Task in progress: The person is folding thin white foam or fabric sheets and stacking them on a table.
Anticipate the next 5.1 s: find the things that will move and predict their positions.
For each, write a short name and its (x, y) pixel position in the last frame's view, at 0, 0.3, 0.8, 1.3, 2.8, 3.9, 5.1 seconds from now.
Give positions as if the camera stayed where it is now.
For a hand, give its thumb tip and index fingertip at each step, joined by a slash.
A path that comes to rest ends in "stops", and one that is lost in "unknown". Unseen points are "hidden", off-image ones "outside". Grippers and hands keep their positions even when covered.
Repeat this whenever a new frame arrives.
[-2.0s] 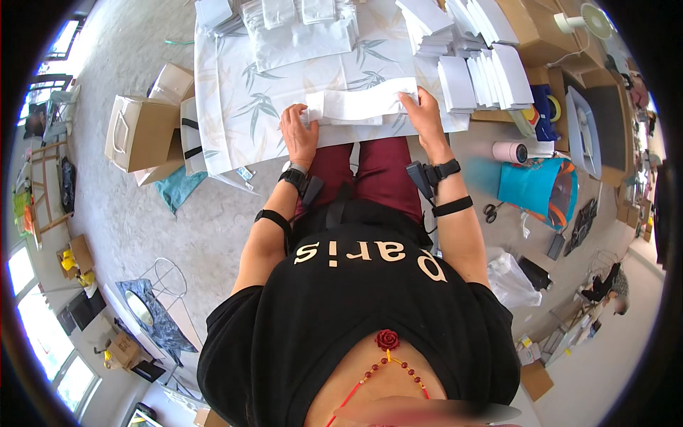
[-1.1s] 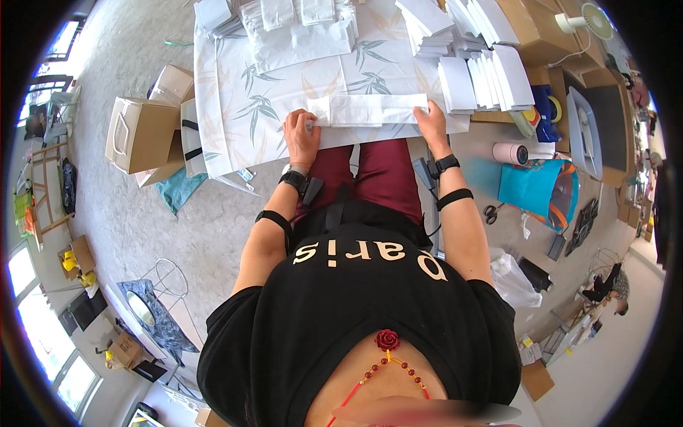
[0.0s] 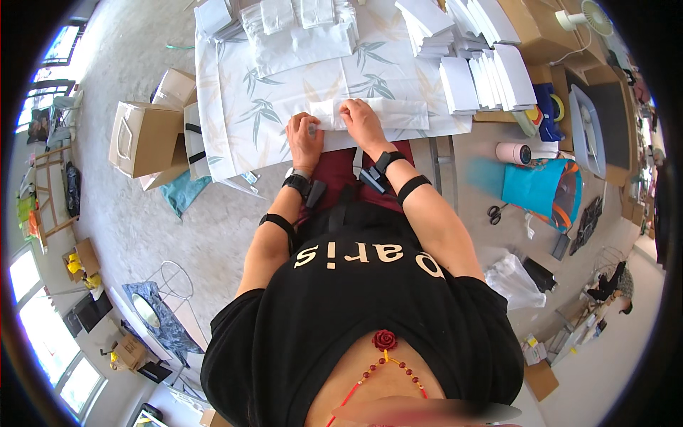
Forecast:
thin white foldable sheet: (369, 113) (370, 113) (372, 112) (378, 112) (390, 114) (388, 112) (371, 105)
left hand: (318, 129)/(316, 122) (312, 123)/(306, 120) (317, 111)/(310, 109) (331, 108)/(325, 108) unknown
right hand: (342, 114)/(343, 111) (339, 119)/(339, 110) (336, 126)/(334, 106) (338, 127)/(340, 100) (416, 116)/(427, 109) (421, 118)/(428, 116) (354, 116)/(357, 100)

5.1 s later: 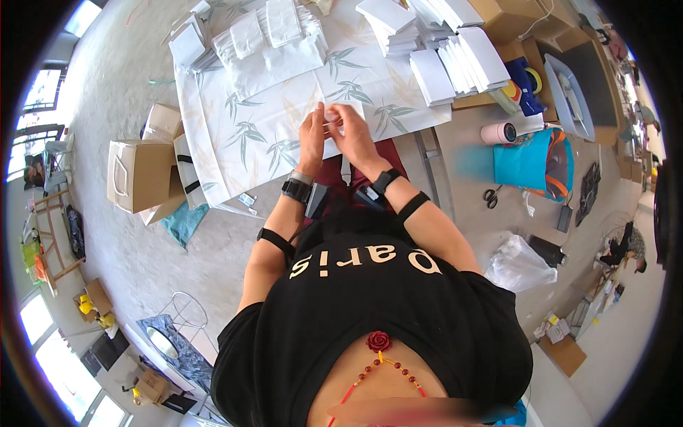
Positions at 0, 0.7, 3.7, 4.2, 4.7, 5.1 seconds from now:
thin white foldable sheet: (345, 111) (334, 121) stops
left hand: (318, 106)/(331, 115) (311, 120)/(306, 124) unknown
right hand: (330, 125)/(330, 108) (353, 115)/(353, 107) (383, 156)/(390, 136) (374, 145)/(380, 125) (359, 127)/(362, 107) (358, 121)/(362, 102)

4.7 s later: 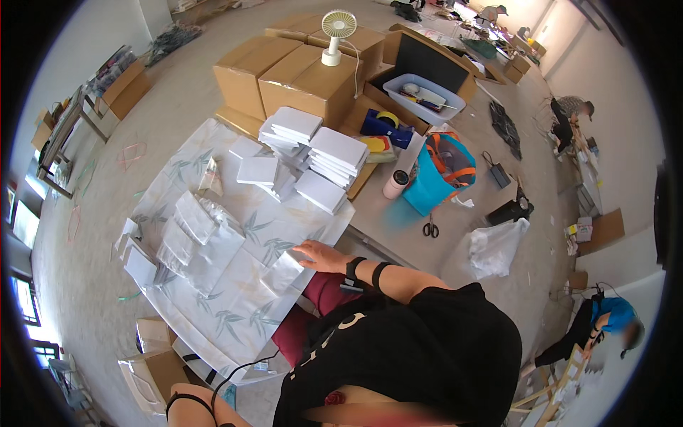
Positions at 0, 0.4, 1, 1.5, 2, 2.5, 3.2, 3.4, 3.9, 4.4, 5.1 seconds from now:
small white cardboard box: (320, 190) (320, 190) (320, 190) (320, 190) (314, 186) (315, 187) (275, 277) (270, 286) (239, 306) (238, 312) (238, 312)
right hand: (301, 263)/(293, 248) (298, 260)/(290, 244) (320, 259)/(313, 244) (324, 244)/(322, 233) (323, 206)/(327, 189) (323, 206)/(328, 188) (297, 288)/(286, 271) (295, 303)/(284, 288) (305, 269)/(301, 263) (291, 265)/(292, 264) (293, 265)/(293, 263)

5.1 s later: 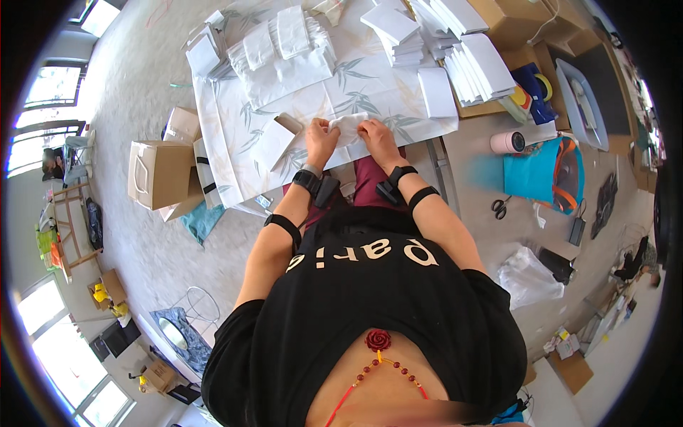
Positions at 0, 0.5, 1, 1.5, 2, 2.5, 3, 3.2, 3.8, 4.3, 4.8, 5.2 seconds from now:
thin white foldable sheet: (348, 129) (347, 127) (336, 131) (335, 115) (333, 113) (336, 118) (337, 126) (337, 135) (338, 139) (336, 123) stops
small white cardboard box: (275, 141) (275, 141) (275, 141) (275, 141) (275, 141) (275, 141) (275, 141) (275, 141) (275, 141) (277, 137) (305, 142) (307, 144)
left hand: (335, 129)/(321, 122) (339, 127)/(340, 121) (321, 129)/(327, 125) (318, 119)/(320, 113) (316, 119)/(315, 112) (318, 121)/(319, 114) (315, 126)/(315, 121) (316, 134)/(316, 131) (313, 133)/(311, 134) (293, 150)/(262, 119) (314, 157)/(301, 120) (311, 159)/(315, 132)
right hand: (360, 132)/(360, 130) (359, 125)/(375, 107) (345, 120)/(343, 118) (348, 114)/(350, 105) (346, 115)/(347, 103) (351, 116)/(351, 107) (352, 125)/(351, 120) (351, 137)/(348, 131) (349, 142)/(346, 138) (351, 129)/(348, 124) (357, 128)/(358, 126) (355, 129)/(358, 124)

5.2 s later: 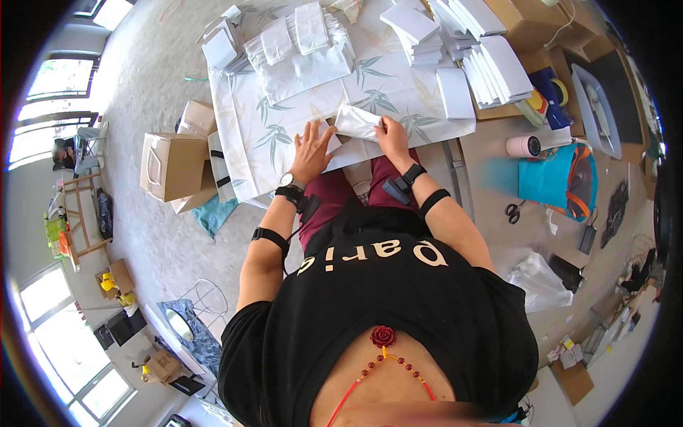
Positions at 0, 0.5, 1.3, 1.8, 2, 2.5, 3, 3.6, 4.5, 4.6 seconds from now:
left hand: (329, 155)/(334, 129) (331, 152)/(334, 128) (333, 153)/(331, 122) (334, 154)/(329, 122) (335, 153)/(328, 118) (333, 156)/(335, 122) (331, 162)/(339, 123) (328, 162)/(336, 117) (343, 155)/(344, 129) (345, 156)/(347, 131)
right hand: (373, 127)/(377, 123) (374, 126)/(376, 122) (369, 126)/(372, 122) (366, 122)/(367, 120) (363, 118)/(363, 117) (364, 117)/(363, 116) (366, 117)/(365, 116) (365, 118)/(365, 116) (360, 120)/(358, 118) (360, 120)/(358, 118)

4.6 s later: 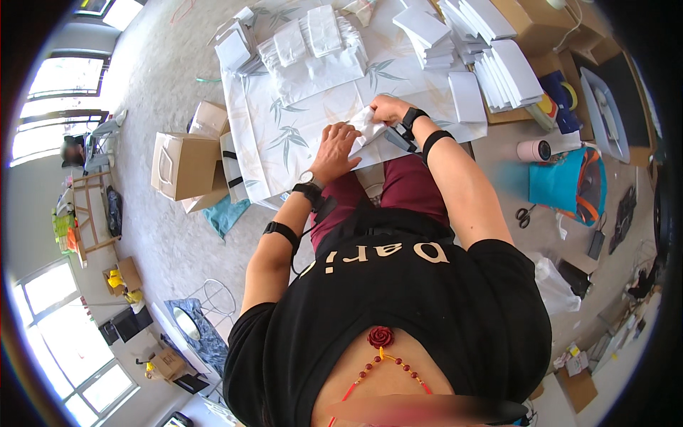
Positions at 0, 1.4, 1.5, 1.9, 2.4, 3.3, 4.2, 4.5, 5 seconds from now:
left hand: (359, 158)/(362, 133) (346, 164)/(329, 127) (347, 164)/(330, 127) (366, 155)/(364, 141) (351, 161)/(338, 123) (346, 162)/(328, 125) (359, 160)/(337, 126) stops

